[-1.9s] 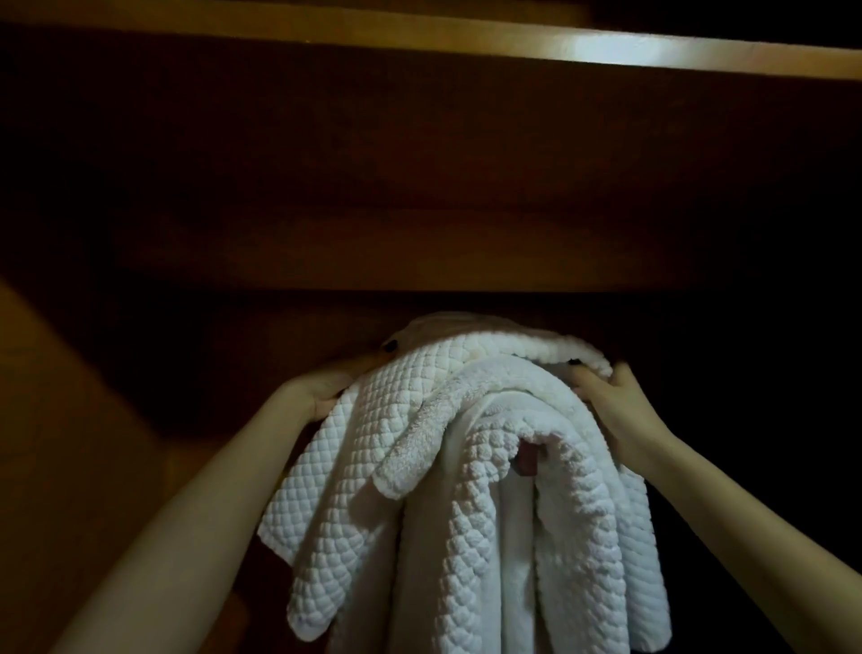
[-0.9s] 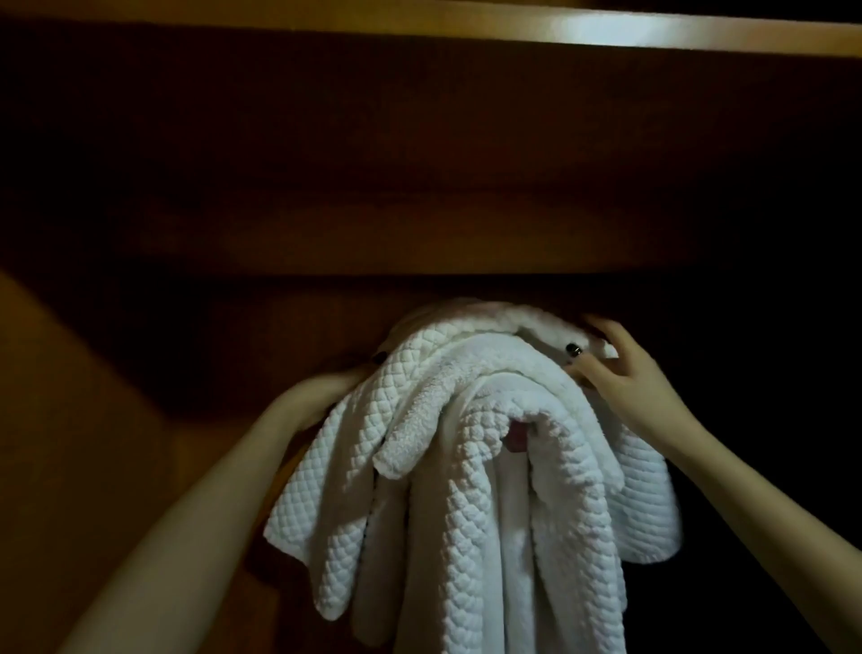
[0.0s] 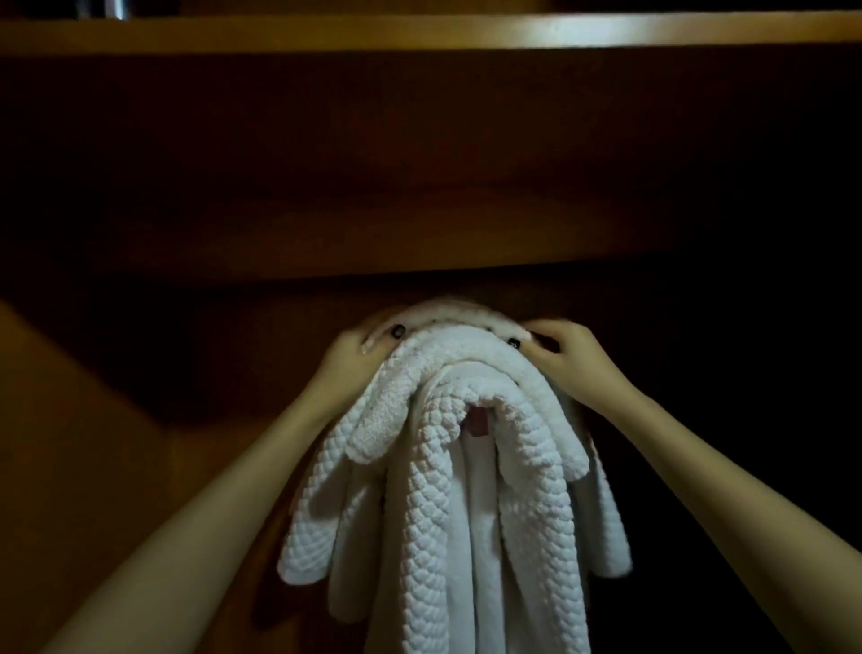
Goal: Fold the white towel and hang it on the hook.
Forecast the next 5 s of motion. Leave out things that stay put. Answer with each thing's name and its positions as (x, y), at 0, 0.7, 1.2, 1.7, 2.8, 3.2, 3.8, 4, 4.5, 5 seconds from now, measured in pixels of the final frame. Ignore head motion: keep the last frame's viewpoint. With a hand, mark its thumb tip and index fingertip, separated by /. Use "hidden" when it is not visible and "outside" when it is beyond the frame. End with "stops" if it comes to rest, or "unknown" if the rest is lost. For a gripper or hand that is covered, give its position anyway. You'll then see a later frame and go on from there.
white textured towel: (447, 314) (446, 311) (451, 305) (332, 502) stops
left hand: (399, 331)/(409, 314) (331, 487)/(356, 458) (370, 522)/(380, 504) outside unknown
right hand: (514, 339)/(507, 326) (573, 453)/(559, 442) (578, 475)/(554, 473) outside/(612, 643) unknown

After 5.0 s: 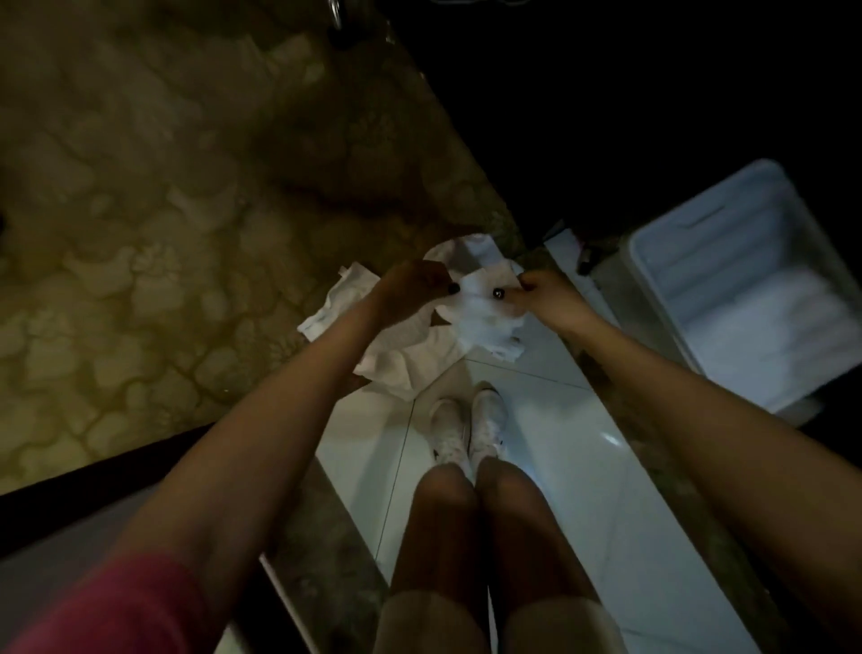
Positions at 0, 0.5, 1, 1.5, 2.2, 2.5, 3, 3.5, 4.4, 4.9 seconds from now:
white textured towel with embossed logo: (478, 307) (679, 480) outside hidden hidden hidden hidden hidden hidden hidden
left hand: (451, 287)/(448, 289) outside/(814, 600) unknown
right hand: (495, 290)/(520, 303) outside unknown

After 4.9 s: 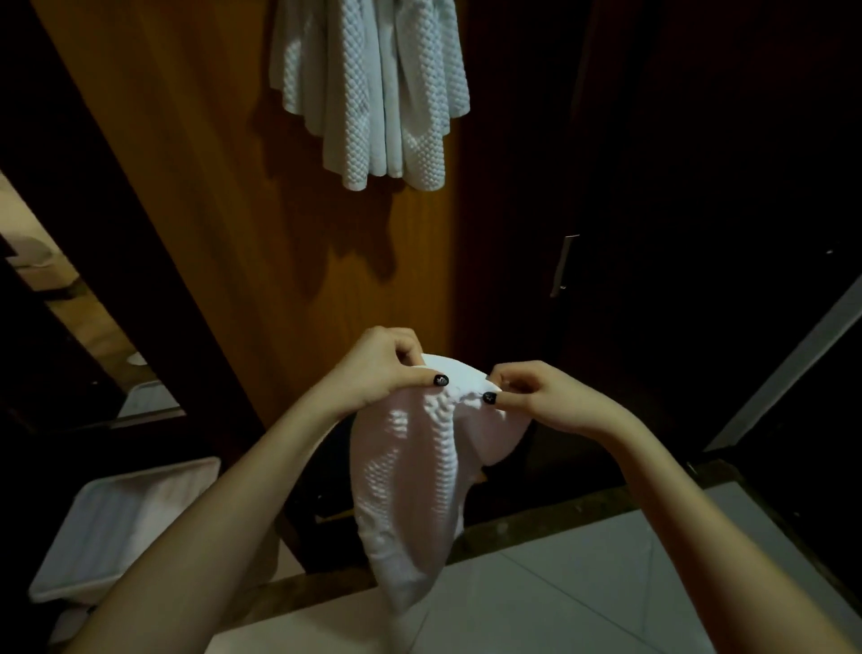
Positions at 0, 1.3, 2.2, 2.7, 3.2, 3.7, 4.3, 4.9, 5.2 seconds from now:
white textured towel with embossed logo: (418, 472) (436, 500) (438, 448) (466, 466) (436, 435) (403, 437) (448, 464) (443, 398) (440, 386)
left hand: (444, 377)/(419, 380) (459, 379)/(422, 390) (383, 370)/(413, 325) (400, 386)/(442, 362) (418, 330)/(435, 341) (374, 318)/(380, 353) (405, 320)/(388, 326) (411, 302)/(442, 273) (395, 238)/(413, 199)
right hand: (485, 393)/(492, 406) (488, 365)/(490, 377) (537, 302)/(537, 301) (522, 319)/(520, 316) (473, 376)/(452, 364) (435, 357)/(438, 353) (466, 306)/(475, 309) (477, 190)/(494, 194) (456, 236)/(431, 245)

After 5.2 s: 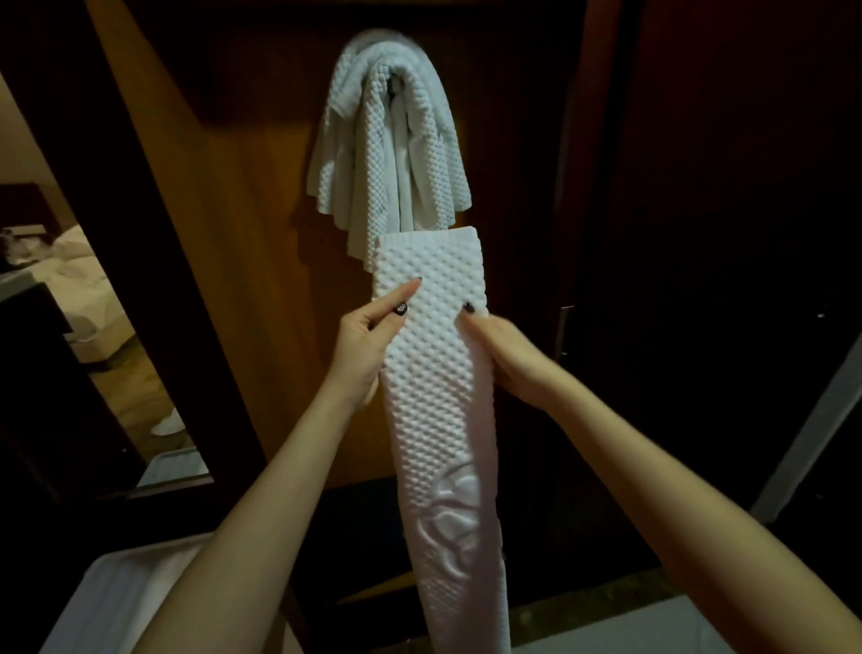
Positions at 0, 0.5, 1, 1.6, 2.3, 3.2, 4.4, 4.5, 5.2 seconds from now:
white textured towel with embossed logo: (444, 438) (426, 433) (410, 466) (419, 472) (413, 457) (424, 450) (401, 422) (402, 421) (395, 425)
left hand: (406, 314)/(420, 284) (399, 316)/(386, 264) (393, 350)/(384, 320) (382, 337)/(371, 307) (371, 336)/(368, 303) (377, 319)/(375, 292) (347, 296)/(338, 263) (343, 293)/(335, 263) (335, 292)/(323, 266)
right hand: (455, 311)/(435, 318) (453, 337)/(456, 305) (455, 360)/(451, 347) (454, 390)/(452, 369) (445, 375)/(452, 409) (445, 359)/(444, 348) (441, 384)/(428, 384) (436, 388)/(429, 388) (418, 435)/(409, 432)

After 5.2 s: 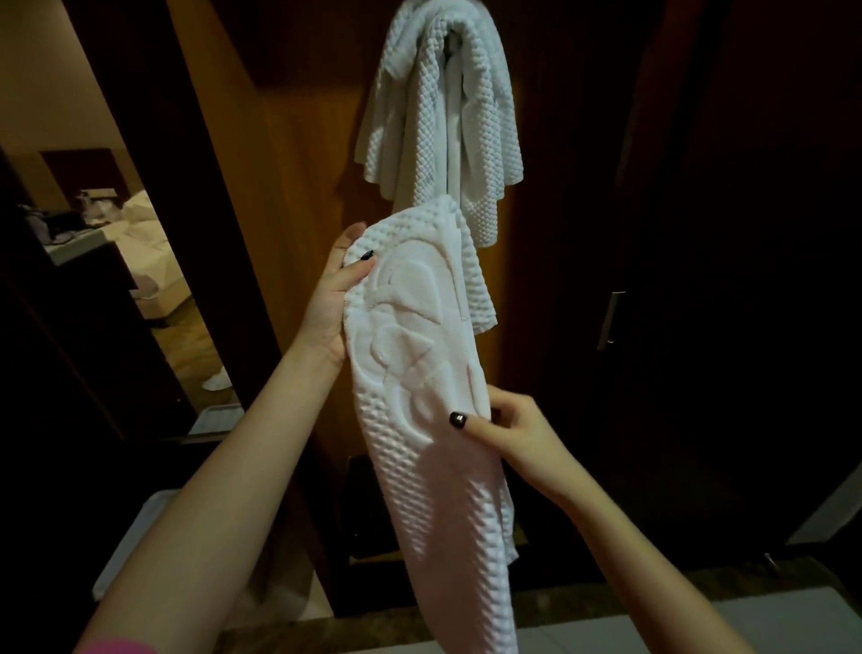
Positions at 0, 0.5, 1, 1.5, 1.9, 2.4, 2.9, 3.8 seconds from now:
white textured towel with embossed logo: (431, 398) (445, 395) (484, 322) (459, 118) outside outside outside outside
left hand: (379, 258)/(368, 231) (366, 281)/(357, 244) (382, 231)/(378, 200) (361, 98)/(360, 74) (379, 42)/outside outside (396, 2)/(382, 25) (416, 23)/outside
right hand: (453, 410)/(444, 406) (462, 371)/(480, 400) (515, 300)/(552, 325) (514, 81)/(549, 114) outside outside (485, 4)/(484, 12) (508, 13)/(498, 3)

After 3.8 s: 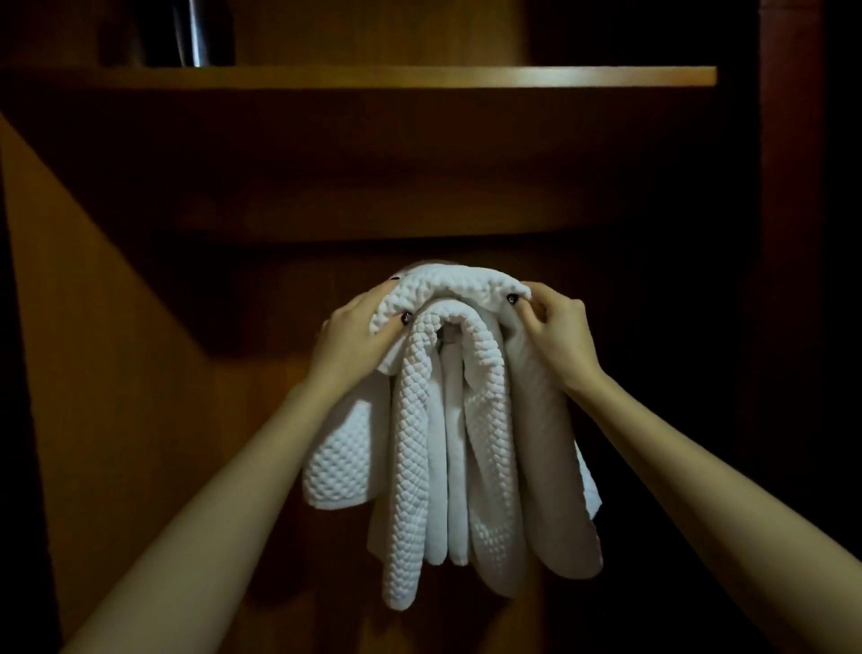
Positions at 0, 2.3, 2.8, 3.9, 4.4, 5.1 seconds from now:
white textured towel with embossed logo: (455, 282) (439, 275) (456, 280) hidden hidden hidden
left hand: (400, 312)/(396, 280) (545, 465)/(523, 473) (538, 548)/(521, 518) unknown
right hand: (522, 299)/(506, 288) (542, 472)/(535, 486) (565, 524)/(554, 488) unknown

